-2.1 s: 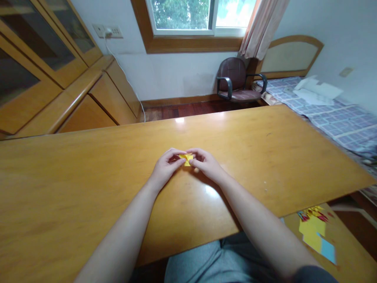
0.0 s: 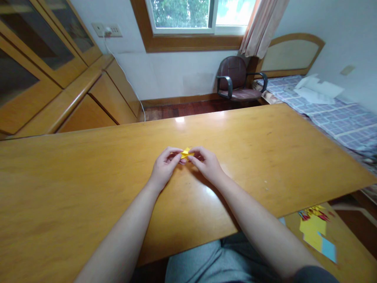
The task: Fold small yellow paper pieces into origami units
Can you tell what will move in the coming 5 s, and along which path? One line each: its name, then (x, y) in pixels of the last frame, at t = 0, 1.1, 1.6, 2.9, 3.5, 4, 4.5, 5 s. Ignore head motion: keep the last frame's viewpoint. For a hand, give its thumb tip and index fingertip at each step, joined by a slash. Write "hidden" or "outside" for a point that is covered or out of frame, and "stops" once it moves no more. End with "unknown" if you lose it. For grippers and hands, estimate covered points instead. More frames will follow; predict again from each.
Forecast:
left hand: (182, 155)/(182, 153) (188, 161)/(187, 159) (185, 159)/(185, 158) (183, 156)/(183, 157) (182, 155)/(184, 158) (183, 156)/(183, 156) (180, 154)/(181, 152) (185, 161)/(185, 152)

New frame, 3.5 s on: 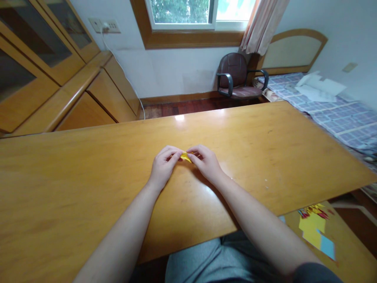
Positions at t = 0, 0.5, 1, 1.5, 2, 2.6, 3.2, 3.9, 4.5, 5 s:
left hand: (181, 153)/(184, 157) (183, 154)/(183, 154) (179, 152)/(181, 151) (185, 160)/(185, 151) (185, 160)/(185, 151) (184, 157)/(183, 157) (184, 156)/(185, 156) (184, 159)/(186, 157) stops

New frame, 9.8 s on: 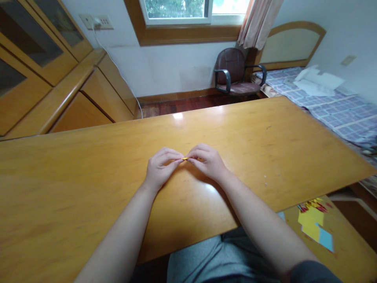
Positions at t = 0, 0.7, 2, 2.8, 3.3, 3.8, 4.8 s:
folded yellow origami paper: (185, 159) (184, 152) stops
left hand: (183, 161)/(184, 161) (177, 156)/(179, 155) (183, 156)/(183, 158) (182, 154)/(181, 157) (178, 151)/(178, 154) (177, 151)/(177, 152) (182, 154)/(179, 154)
right hand: (189, 159)/(188, 161) (192, 152)/(188, 150) (185, 156)/(188, 156) (185, 155)/(186, 161) (187, 152)/(188, 158) (188, 150)/(189, 157) (186, 153)/(187, 158)

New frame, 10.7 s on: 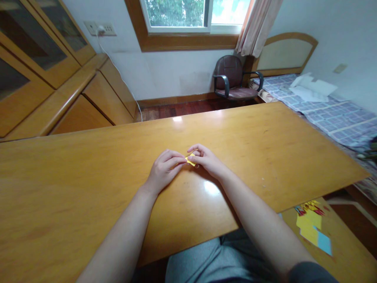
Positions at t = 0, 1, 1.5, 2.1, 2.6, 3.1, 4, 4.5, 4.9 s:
folded yellow origami paper: (190, 160) (185, 156) (185, 158) (189, 157) (187, 156) (186, 157) (185, 159) (184, 158) (181, 154)
left hand: (184, 164)/(187, 163) (179, 157)/(179, 158) (183, 160)/(183, 161) (182, 159)/(181, 161) (184, 159)/(182, 157) (183, 159)/(182, 163) (182, 159)/(182, 160) (182, 159)/(183, 160) (173, 151)/(176, 148)
right hand: (189, 158)/(190, 153) (189, 156)/(185, 155) (186, 159)/(187, 161) stops

